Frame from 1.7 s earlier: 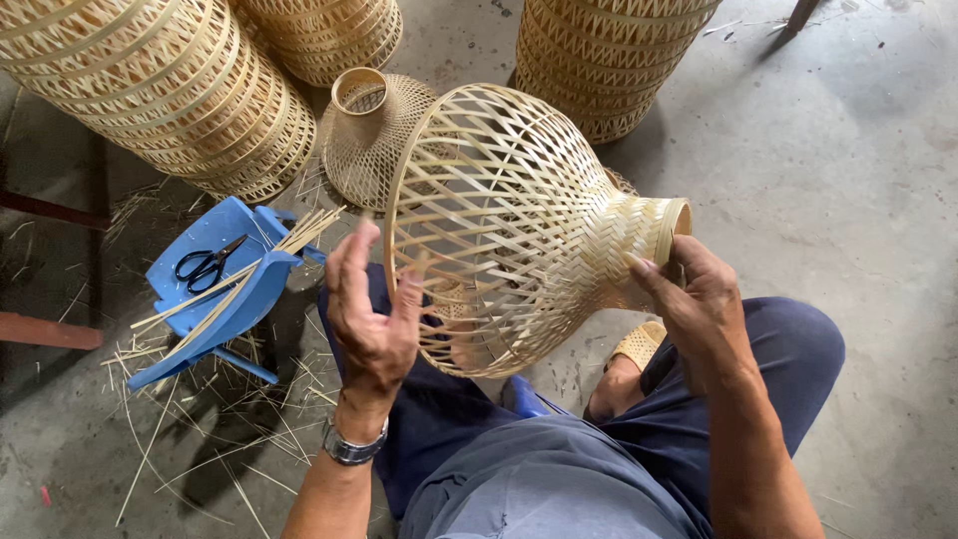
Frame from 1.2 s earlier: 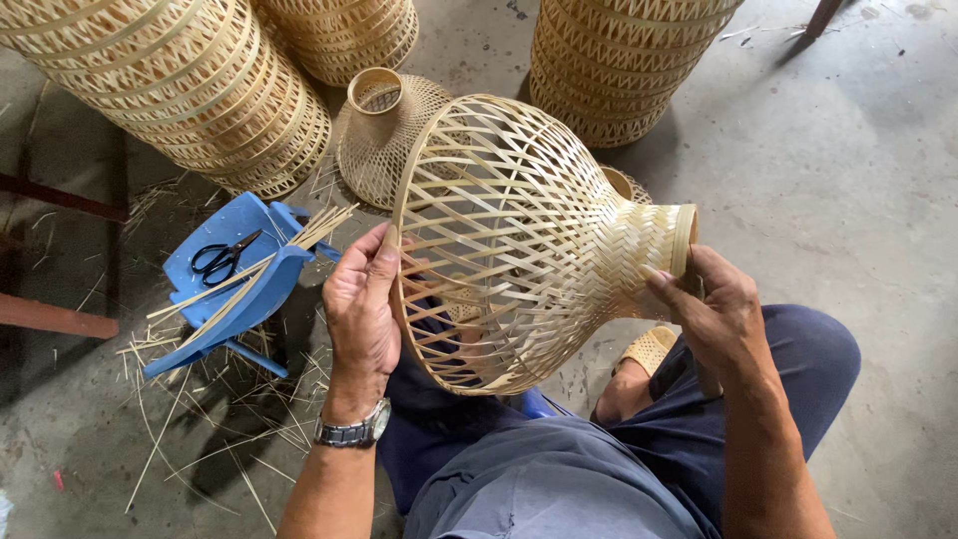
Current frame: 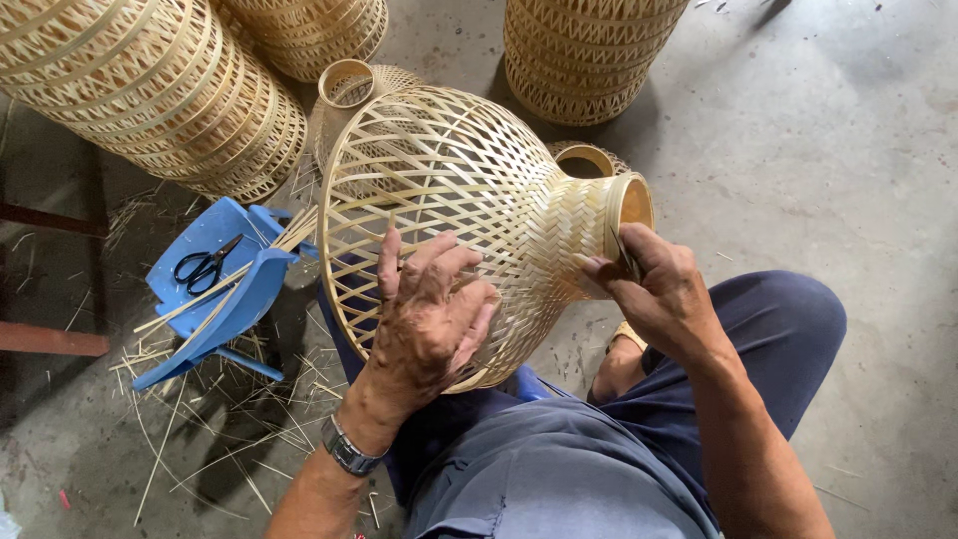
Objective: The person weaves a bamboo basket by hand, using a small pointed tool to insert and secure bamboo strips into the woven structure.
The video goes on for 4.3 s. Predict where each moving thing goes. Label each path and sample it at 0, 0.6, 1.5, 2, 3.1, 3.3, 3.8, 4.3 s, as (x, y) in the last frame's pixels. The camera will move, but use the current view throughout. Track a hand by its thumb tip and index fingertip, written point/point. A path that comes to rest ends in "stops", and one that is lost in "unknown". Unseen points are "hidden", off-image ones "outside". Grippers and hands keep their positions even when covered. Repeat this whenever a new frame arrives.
woven bamboo funnel-shaped basket: (476, 232) (475, 234) (439, 273) (425, 278) (406, 284) stops
knife with wooden handle: (633, 269) (624, 267) (607, 248) (638, 331) (580, 358) (578, 359) hidden hidden
left hand: (494, 308)/(488, 296) (492, 299)/(484, 292) (278, 302)/(278, 272) (257, 314)/(260, 290) (257, 321)/(251, 294) (257, 322)/(254, 295) (262, 321)/(257, 295) (264, 317)/(259, 293)
right hand: (587, 264)/(596, 245) (578, 266)/(591, 255) (565, 257)/(577, 245) (567, 310)/(577, 239) (484, 327)/(496, 257) (486, 325)/(484, 265) (488, 314)/(479, 278) (511, 306)/(505, 265)

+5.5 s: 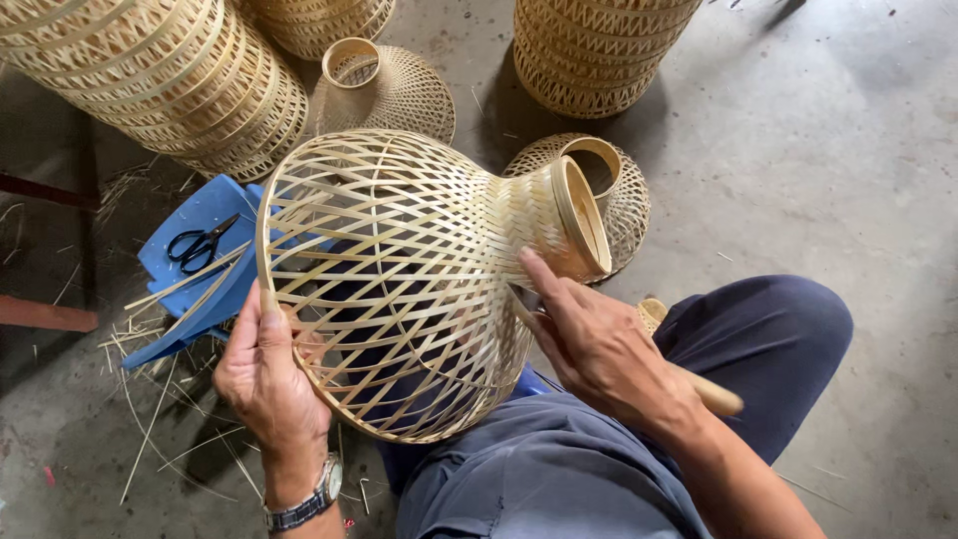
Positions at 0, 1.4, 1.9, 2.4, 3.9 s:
woven bamboo funnel-shaped basket: (422, 273) (426, 268) (421, 259) (389, 254) (398, 244)
knife with wooden handle: (621, 347) (624, 340) (667, 320) (706, 301) (625, 309)
left hand: (272, 312)/(267, 282) (287, 311)/(276, 272) (298, 307)/(281, 273) (261, 320)/(244, 285) (284, 307)/(266, 273)
right hand: (530, 319)/(532, 249) (519, 294)/(504, 235) (513, 262)/(514, 206) (735, 168)/(767, 112) (519, 252)/(490, 206)

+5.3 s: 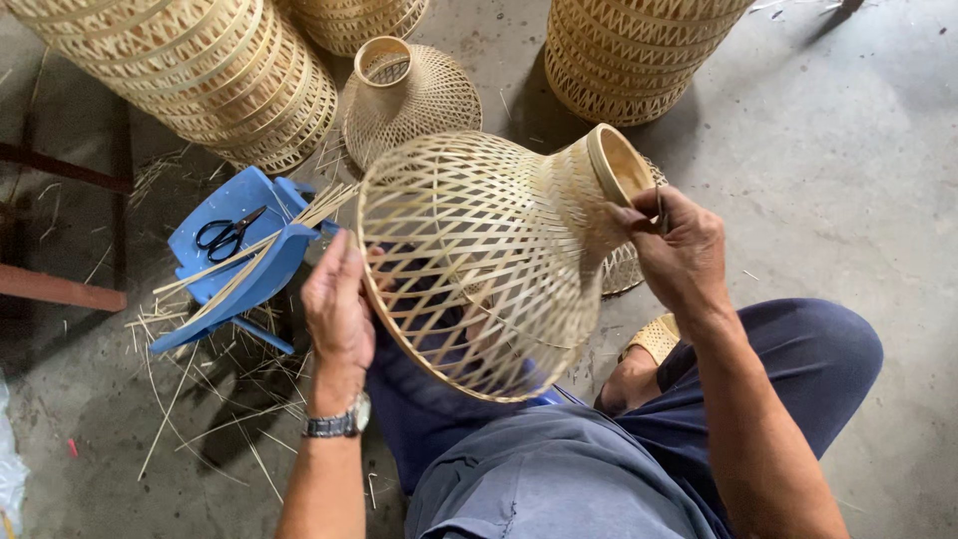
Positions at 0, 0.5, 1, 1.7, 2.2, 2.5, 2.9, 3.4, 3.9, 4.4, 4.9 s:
woven bamboo funnel-shaped basket: (494, 255) (541, 240) (536, 248) (539, 238) (527, 260) (519, 262) (515, 265) (512, 267) (499, 262) stops
knife with wooden handle: (662, 225) (706, 227) (704, 272) (701, 252) (705, 273) (720, 247) (590, 335) (583, 351) (596, 346) (608, 341) (576, 324)
left hand: (353, 252)/(351, 225) (428, 278)/(428, 256) (438, 282)/(443, 248) (507, 289)/(411, 230) (382, 282)/(453, 245) (426, 287)/(487, 253) (440, 310)/(489, 270) (438, 313)/(484, 276) (421, 301)/(469, 259) (398, 292)/(444, 253) (403, 295)/(450, 255)
right hand: (614, 208)/(623, 213) (660, 203)/(669, 207) (677, 212)/(679, 213) (665, 223)/(671, 224) (672, 220)/(678, 215) (676, 226)/(695, 207) (535, 339)/(534, 303) (527, 356)/(525, 311) (560, 338)/(550, 296) (541, 322)/(557, 319) (537, 315)/(554, 323)

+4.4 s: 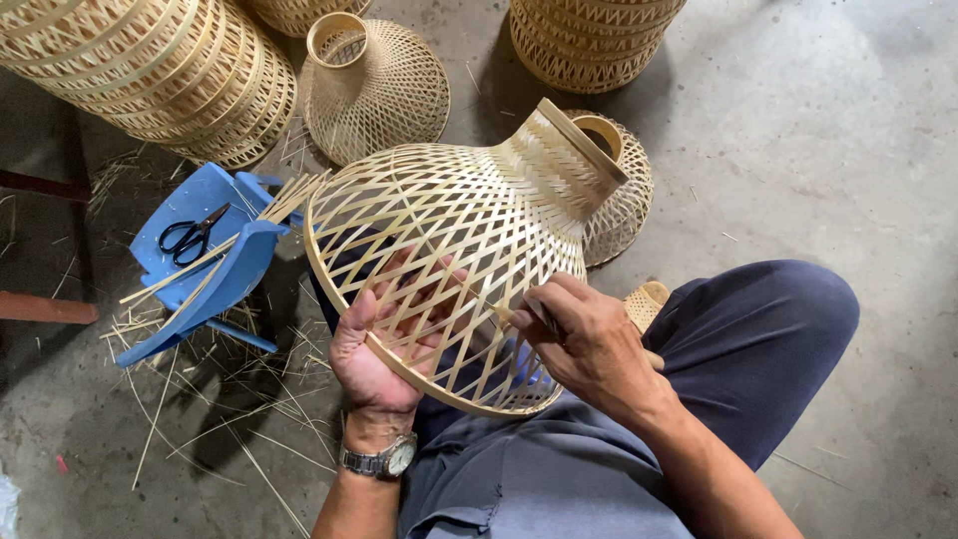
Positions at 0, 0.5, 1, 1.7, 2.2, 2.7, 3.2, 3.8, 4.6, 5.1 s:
woven bamboo funnel-shaped basket: (457, 262) (463, 258) (456, 262) (455, 268) (457, 268) (457, 269) (458, 269) (459, 272) (473, 259) (488, 238)
knife with wooden handle: (584, 332) (550, 317) (548, 326) (576, 338) (558, 344) (540, 340) (540, 340) (537, 347) (632, 189) (643, 179)
left hand: (363, 298)/(410, 251) (366, 301)/(416, 254) (362, 306)/(411, 255) (332, 291)/(378, 249) (328, 293)/(375, 252) (325, 297)/(366, 254) (327, 297)/(364, 256) (325, 299)/(363, 257) (301, 289)/(385, 243) (381, 311)/(460, 256)
right hand: (513, 318)/(531, 313) (510, 311)/(528, 317) (503, 318)/(511, 313) (532, 337)/(533, 313) (513, 353)/(520, 325) (498, 360)/(505, 327) (496, 366)/(505, 335) (495, 371)/(502, 343) (583, 196)/(607, 188) (605, 175)/(618, 183)

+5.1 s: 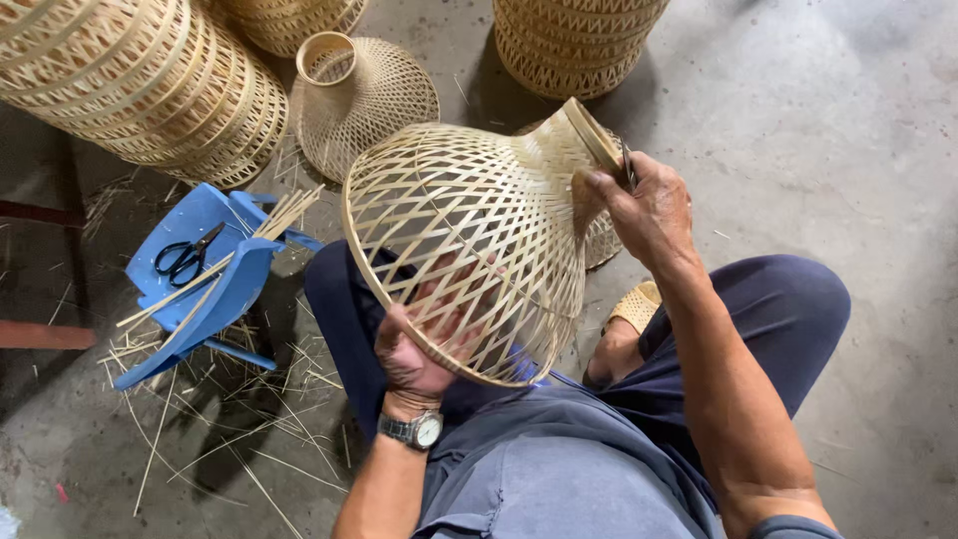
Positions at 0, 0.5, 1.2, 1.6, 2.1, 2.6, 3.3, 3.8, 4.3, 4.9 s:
knife with wooden handle: (630, 177) (563, 318) (551, 319) (546, 323) (546, 316) (579, 307) (553, 335) (632, 203) (646, 218) (567, 299)
left hand: (375, 314)/(452, 258) (402, 307)/(449, 265) (406, 311)/(453, 271) (413, 323)/(445, 255) (427, 339)/(459, 264) (391, 312)/(435, 252) (388, 309)/(432, 256) (363, 291)/(420, 248) (368, 289)/(421, 240) (400, 327)/(453, 255)
right hand: (593, 174)/(606, 181) (520, 334)/(521, 300) (505, 326)/(512, 289) (505, 340)/(501, 295) (496, 336)/(492, 283) (541, 307)/(535, 271) (506, 351)/(505, 315) (587, 200)/(618, 146) (593, 216)/(616, 179) (520, 321)/(498, 267)

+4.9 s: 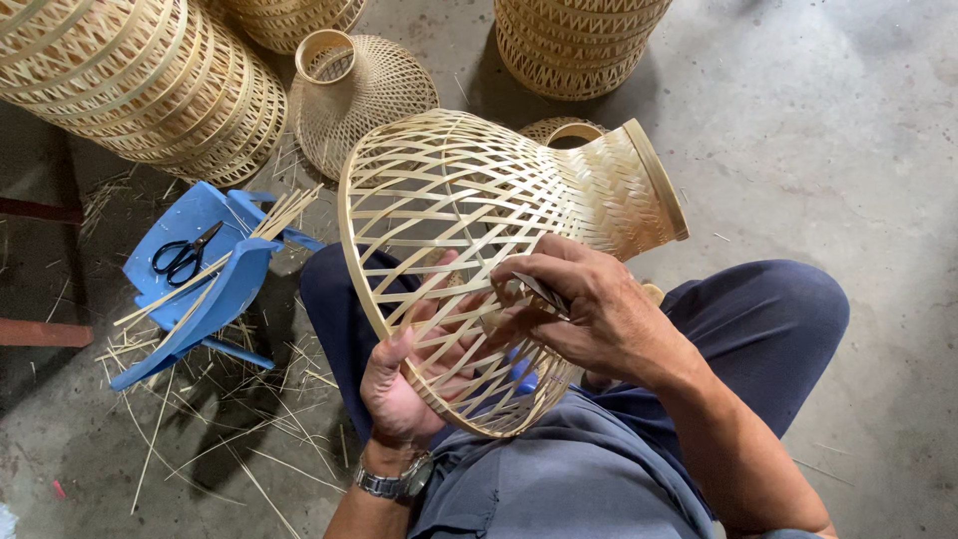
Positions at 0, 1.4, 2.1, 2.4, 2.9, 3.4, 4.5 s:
woven bamboo funnel-shaped basket: (494, 252) (497, 245) (511, 243) (508, 246) (510, 254) (529, 210) (504, 232)
knife with wooden handle: (566, 307) (623, 311) (609, 325) (608, 315) (761, 254) (728, 247) (700, 264)
left hand: (397, 334)/(451, 261) (361, 314)/(448, 256) (385, 289)/(468, 243) (386, 290)/(464, 254) (373, 291)/(465, 251) (412, 277)/(419, 258) (387, 261)/(384, 235)
right hand: (518, 329)/(496, 274) (464, 384)/(440, 263) (449, 382)/(435, 259) (451, 360)/(449, 239) (685, 196)/(721, 169) (667, 240)/(674, 230) (642, 259)/(657, 264)

